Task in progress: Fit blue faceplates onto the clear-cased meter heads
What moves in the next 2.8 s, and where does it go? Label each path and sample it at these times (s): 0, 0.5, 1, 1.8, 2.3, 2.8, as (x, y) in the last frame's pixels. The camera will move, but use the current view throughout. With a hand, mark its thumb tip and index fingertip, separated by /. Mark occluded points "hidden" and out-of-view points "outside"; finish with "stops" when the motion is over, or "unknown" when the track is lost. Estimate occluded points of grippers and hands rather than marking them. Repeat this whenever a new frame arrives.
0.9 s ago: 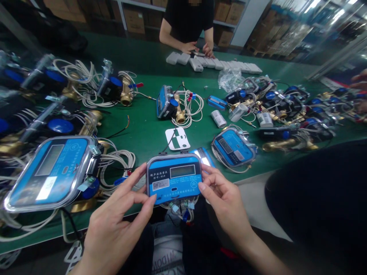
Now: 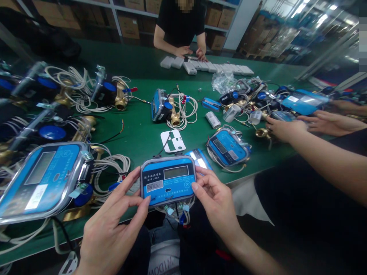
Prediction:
left hand: (149, 198)/(147, 205) (148, 200)/(147, 200) (149, 198)/(146, 202) (150, 167)/(146, 152) (161, 180)/(150, 143) (155, 198)/(166, 154)
right hand: (194, 181)/(196, 191) (195, 182)/(197, 191) (194, 181)/(197, 190) (186, 175)/(190, 165) unknown

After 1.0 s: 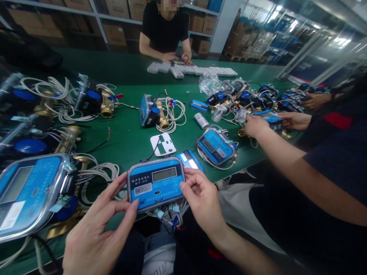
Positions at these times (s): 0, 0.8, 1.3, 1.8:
blue faceplate: (157, 184) (156, 180) (157, 180) (151, 189)
clear-cased meter with brass pipe and cables: (157, 186) (158, 180) (158, 178) (151, 181)
left hand: (137, 204)/(134, 208) (137, 173)/(134, 158) (150, 184)/(136, 148) (144, 203)/(150, 157)
right hand: (183, 182)/(185, 191) (174, 177)/(179, 167) unknown

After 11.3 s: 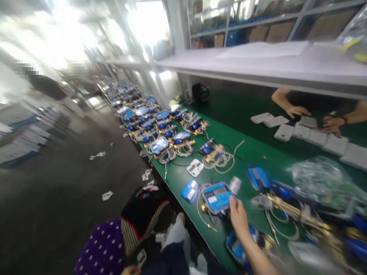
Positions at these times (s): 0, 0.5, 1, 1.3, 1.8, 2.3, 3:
blue faceplate: (218, 197) (222, 203) (220, 203) (220, 204) (224, 198) (253, 205) (166, 166)
clear-cased meter with brass pipe and cables: (218, 199) (222, 204) (219, 205) (219, 206) (222, 199) (242, 200) (166, 167)
right hand: (234, 198)/(230, 199) (215, 172)/(213, 171) (235, 201)/(231, 201) (235, 202)/(232, 203) (242, 202)/(235, 204) (264, 220)/(254, 218) (162, 170)/(181, 161)

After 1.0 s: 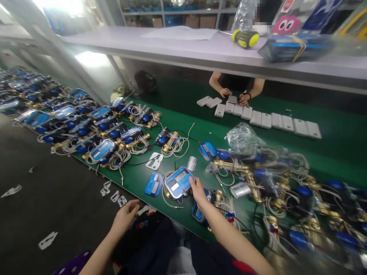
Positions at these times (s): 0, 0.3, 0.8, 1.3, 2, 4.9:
blue faceplate: (179, 182) (179, 183) (182, 176) (196, 173) (109, 169) hidden
clear-cased meter with brass pipe and cables: (179, 184) (179, 185) (180, 178) (189, 172) (109, 170) (72, 151)
right hand: (190, 175)/(189, 176) (190, 175)/(189, 177) (195, 173)/(191, 177) (203, 181)/(198, 182) (95, 176)/(123, 157) (130, 151)/(129, 151)

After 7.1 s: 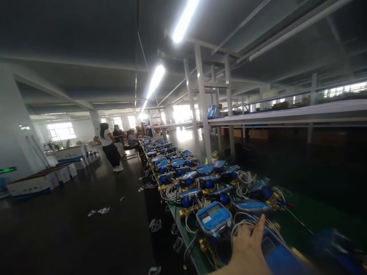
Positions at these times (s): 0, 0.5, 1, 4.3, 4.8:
blue faceplate: (276, 254) (276, 262) outside (288, 255) (288, 255)
clear-cased meter with brass pipe and cables: (276, 255) (278, 267) outside (293, 268) (293, 268)
left hand: outside/(260, 216) outside/(261, 217) outside/(255, 225) unknown

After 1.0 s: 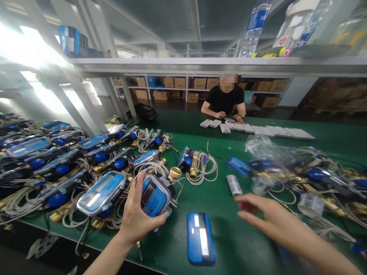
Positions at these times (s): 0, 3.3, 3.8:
blue faceplate: (153, 196) (165, 174) (165, 174)
clear-cased meter with brass pipe and cables: (155, 197) (167, 179) (167, 179)
blue faceplate: (200, 238) (226, 235) (235, 254)
left hand: (160, 205)/(138, 171) (241, 264)/(233, 214) outside/(244, 245)
right hand: (230, 198)/(226, 192) (317, 249)/(301, 225) outside

